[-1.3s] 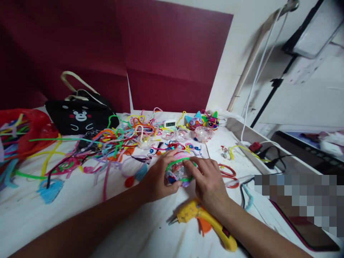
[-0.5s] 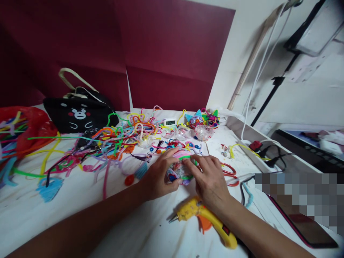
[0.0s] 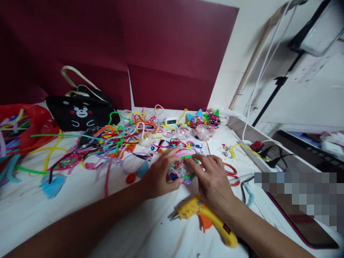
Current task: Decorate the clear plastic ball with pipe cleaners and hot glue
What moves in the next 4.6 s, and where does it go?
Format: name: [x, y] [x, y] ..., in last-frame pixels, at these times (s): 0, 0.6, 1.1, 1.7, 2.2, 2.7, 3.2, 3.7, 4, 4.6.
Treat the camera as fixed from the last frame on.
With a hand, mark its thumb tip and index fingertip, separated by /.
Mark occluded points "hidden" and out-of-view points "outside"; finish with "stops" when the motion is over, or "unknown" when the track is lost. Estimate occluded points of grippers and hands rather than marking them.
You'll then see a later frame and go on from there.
yellow hot glue gun: [199, 208] [199, 206] [199, 207] [226, 163] [228, 169] [227, 178] [214, 201] [209, 203] [204, 206] [204, 205]
left hand: [179, 178]/[183, 161] [178, 180]/[181, 162] [177, 179]/[180, 162] [177, 179]/[180, 161] [179, 180]/[180, 158] [179, 181]/[177, 157] [180, 180]/[175, 164] [180, 181]/[175, 163] [181, 181]/[175, 163] [180, 180]/[178, 162]
right hand: [199, 171]/[186, 160] [215, 230]/[213, 222] [212, 222]/[218, 220] [234, 188]/[242, 175] [223, 184]/[230, 172] [223, 200]/[223, 183] [218, 219]/[221, 220] [212, 220]/[218, 224] [209, 196]/[205, 194] [197, 167]/[180, 160]

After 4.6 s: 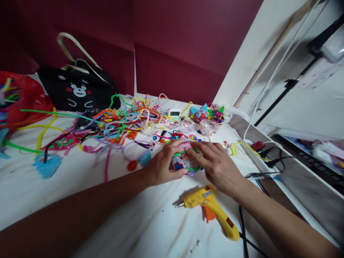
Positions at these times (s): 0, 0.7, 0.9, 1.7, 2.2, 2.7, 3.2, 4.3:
clear plastic ball with pipe cleaners: [185, 158] [185, 158] [186, 158] [191, 157] [192, 156] [195, 156] [197, 155] [197, 153]
left hand: [183, 170]/[184, 153] [183, 171]/[184, 152] [183, 170]/[185, 152] [184, 171]/[186, 153] [184, 169]/[189, 154] [186, 168]/[191, 167] [191, 165]/[194, 165] [192, 165]/[195, 166]
right hand: [202, 160]/[186, 151] [188, 148]/[193, 146] [188, 147]/[192, 145] [197, 167]/[196, 147] [197, 166]/[199, 145] [197, 165]/[199, 144] [199, 164]/[199, 143] [203, 163]/[196, 141]

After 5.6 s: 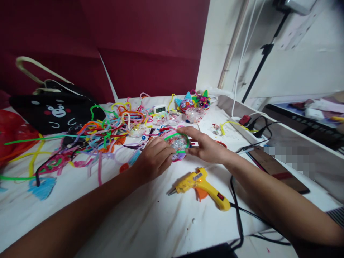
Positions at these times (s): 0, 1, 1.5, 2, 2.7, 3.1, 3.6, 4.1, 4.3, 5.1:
left hand: [172, 155]/[177, 155] [170, 155]/[176, 155] [170, 156]/[175, 156] [171, 156]/[176, 156] [171, 156]/[176, 156] [172, 153]/[176, 154] [175, 149]/[175, 154] [174, 148]/[172, 152] [175, 147]/[172, 149] [173, 147]/[171, 143]

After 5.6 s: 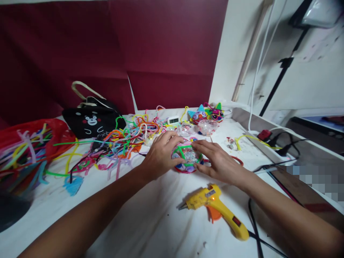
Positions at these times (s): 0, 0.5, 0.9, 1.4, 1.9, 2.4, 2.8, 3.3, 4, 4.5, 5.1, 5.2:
left hand: [185, 160]/[184, 144] [184, 159]/[184, 152] [184, 160]/[185, 154] [184, 162]/[185, 158] [183, 163]/[185, 158] [181, 166]/[185, 161] [181, 167]/[186, 162] [181, 168]/[186, 163] [181, 168]/[188, 162] [184, 169]/[191, 163] [185, 163]/[187, 160] [186, 161]/[186, 160]

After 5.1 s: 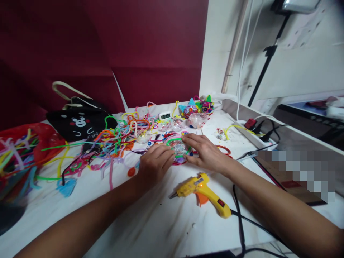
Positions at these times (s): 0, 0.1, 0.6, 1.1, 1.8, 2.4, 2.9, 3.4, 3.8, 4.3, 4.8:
clear plastic ball with pipe cleaners: [178, 148] [178, 148] [177, 149] [177, 149] [174, 150] stops
left hand: [173, 156]/[175, 154] [174, 155]/[174, 154] [172, 152]/[171, 147] [170, 149]/[169, 148] [170, 150]/[168, 138] [168, 149]/[166, 137] [167, 150]/[164, 138] stops
right hand: [184, 157]/[180, 140] [184, 157]/[179, 140] [184, 155]/[178, 140] [184, 156]/[178, 140] [182, 156]/[176, 140] [185, 157]/[179, 133] [180, 156]/[177, 135] [179, 155]/[174, 136] [193, 160]/[190, 150] [211, 204]/[215, 200] [213, 200]/[211, 197]

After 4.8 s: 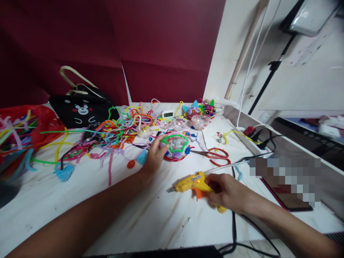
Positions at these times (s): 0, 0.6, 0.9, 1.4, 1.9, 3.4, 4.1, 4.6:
yellow hot glue gun: [195, 181] [213, 155] [216, 156] [209, 162] [206, 162] [204, 164] [203, 165] [207, 162]
right hand: [209, 197]/[208, 194] [212, 173]/[217, 168] [211, 174]/[209, 171] [207, 175]/[204, 175] [206, 172]/[203, 173] [205, 174]/[202, 174] [205, 174]/[199, 171] [207, 172]/[203, 170]

